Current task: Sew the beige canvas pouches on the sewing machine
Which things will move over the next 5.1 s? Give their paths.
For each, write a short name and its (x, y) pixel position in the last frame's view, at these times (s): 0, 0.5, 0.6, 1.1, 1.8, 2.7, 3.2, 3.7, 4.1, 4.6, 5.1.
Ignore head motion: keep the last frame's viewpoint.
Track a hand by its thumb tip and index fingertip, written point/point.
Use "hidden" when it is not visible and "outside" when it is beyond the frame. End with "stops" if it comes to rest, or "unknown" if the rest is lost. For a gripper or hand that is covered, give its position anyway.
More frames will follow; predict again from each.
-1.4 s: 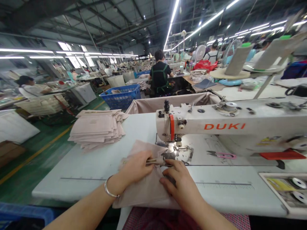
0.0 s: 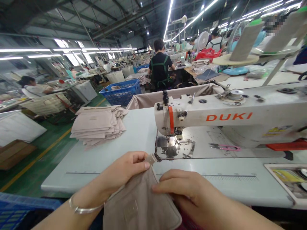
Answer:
beige canvas pouch: (139, 204) (147, 147) (148, 149) (148, 147) (148, 147) (149, 145) (149, 146) (149, 142) stops
left hand: (152, 166)/(154, 168) (166, 137)/(167, 137) (166, 141)/(168, 140) (166, 148)/(171, 145) (166, 148)/(172, 145) (164, 161)/(172, 150) (165, 155)/(174, 148) (164, 154)/(173, 149) (166, 154)/(172, 149) (167, 155)/(170, 151) (168, 154)/(170, 152)
right hand: (168, 191)/(151, 194) (171, 152)/(168, 153) (172, 155)/(169, 154) (171, 155)/(166, 153) (172, 156)/(167, 154) (192, 158)/(177, 154) (176, 165)/(173, 165) (175, 164)/(171, 164) (183, 155)/(178, 156) (187, 154)/(185, 157) (173, 155)/(172, 153)

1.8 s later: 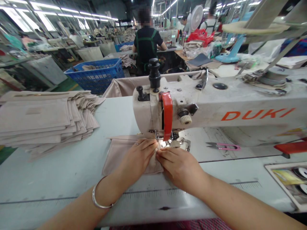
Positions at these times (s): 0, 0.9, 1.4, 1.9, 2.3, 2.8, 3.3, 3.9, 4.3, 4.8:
beige canvas pouch: (129, 155) (129, 153) (129, 155) (129, 148) (131, 147) (131, 146) (130, 145) (131, 146) (130, 142) (132, 140)
left hand: (155, 152)/(162, 146) (152, 170)/(162, 154) (153, 162)/(165, 152) (152, 159)/(164, 152) (154, 160)/(161, 153) (156, 162)/(159, 155) (156, 161)/(160, 157) (157, 166)/(164, 158) (156, 162)/(163, 155) (155, 159)/(160, 156)
right hand: (163, 163)/(156, 160) (189, 165)/(169, 161) (167, 176)/(164, 176) (166, 176)/(160, 174) (177, 162)/(170, 164) (182, 160)/(178, 164) (164, 161)/(162, 158) (165, 172)/(161, 171) (164, 170)/(159, 168) (164, 168)/(160, 164)

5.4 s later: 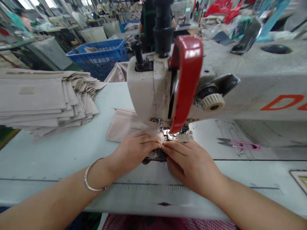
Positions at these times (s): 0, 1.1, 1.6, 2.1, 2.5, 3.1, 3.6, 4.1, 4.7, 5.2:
beige canvas pouch: (130, 128) (120, 131) (132, 180) (139, 168) (136, 170) (145, 167) (146, 164) (145, 164) (143, 156) (143, 138)
left hand: (156, 147)/(162, 146) (152, 135)/(161, 134) (154, 146)/(158, 150) (137, 152)/(125, 126) (127, 150)/(144, 164) (158, 209)/(171, 198) (160, 209)/(170, 204) (160, 213)/(171, 209) (156, 202)/(166, 200) (157, 169)/(164, 168)
right hand: (170, 158)/(161, 149) (169, 152)/(162, 145) (167, 161)/(157, 150) (170, 163)/(156, 150) (165, 156)/(160, 150) (177, 222)/(169, 217) (184, 224)/(173, 218) (182, 222)/(171, 216) (173, 214)/(161, 200) (169, 180)/(160, 172)

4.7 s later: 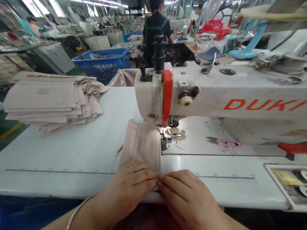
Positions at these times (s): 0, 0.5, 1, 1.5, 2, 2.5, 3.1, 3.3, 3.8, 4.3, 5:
beige canvas pouch: (141, 149) (142, 134) (139, 120) (136, 114) (133, 113) (126, 139) (133, 154) (131, 146) (130, 131) (132, 121) (130, 125)
left hand: (152, 187)/(161, 186) (153, 161)/(159, 160) (155, 141)/(160, 142) (154, 130)/(157, 131) (155, 131)/(158, 132) (156, 153)/(161, 140) (159, 171)/(165, 160) (157, 169)/(163, 158) (155, 149)/(160, 144) (150, 140)/(156, 136) (157, 139)/(161, 139)
right hand: (165, 195)/(156, 185) (163, 170)/(156, 163) (162, 152)/(158, 147) (163, 148)/(158, 143) (163, 147)/(158, 144) (168, 150)/(160, 148) (168, 154)/(161, 153) (166, 156)/(158, 154) (168, 149)/(159, 144) (172, 138)/(170, 137) (164, 143)/(160, 142)

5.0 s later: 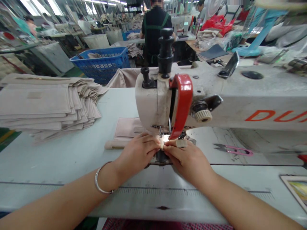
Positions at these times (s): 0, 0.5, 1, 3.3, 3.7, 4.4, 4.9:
beige canvas pouch: (35, 98) (35, 98) (35, 98) outside (118, 154) outside hidden
left hand: (160, 147)/(164, 146) (159, 141)/(162, 141) (159, 139)/(161, 140) (48, 104)/(58, 107) (126, 158)/(126, 144) (127, 203)/(135, 179) outside/(126, 194)
right hand: (168, 151)/(163, 149) (169, 146)/(162, 143) (169, 145)/(162, 143) (163, 167)/(155, 166) (139, 195)/(139, 174) (155, 214)/(154, 222) outside

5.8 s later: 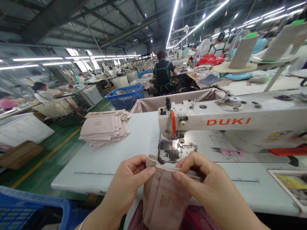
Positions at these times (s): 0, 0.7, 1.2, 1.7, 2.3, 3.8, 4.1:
beige canvas pouch: (165, 197) (146, 145) (150, 151) (150, 150) (150, 150) (152, 146) (152, 146)
left hand: (157, 169)/(157, 163) (167, 137)/(168, 136) (170, 150)/(174, 146) (169, 151)/(174, 147) (171, 167)/(174, 149) (169, 161)/(176, 158) (168, 161)/(174, 157)
right hand: (177, 171)/(182, 177) (172, 154)/(171, 156) (175, 159)/(171, 159) (176, 162)/(171, 161) (187, 163)/(175, 159) (179, 164)/(176, 166) (180, 164)/(177, 165)

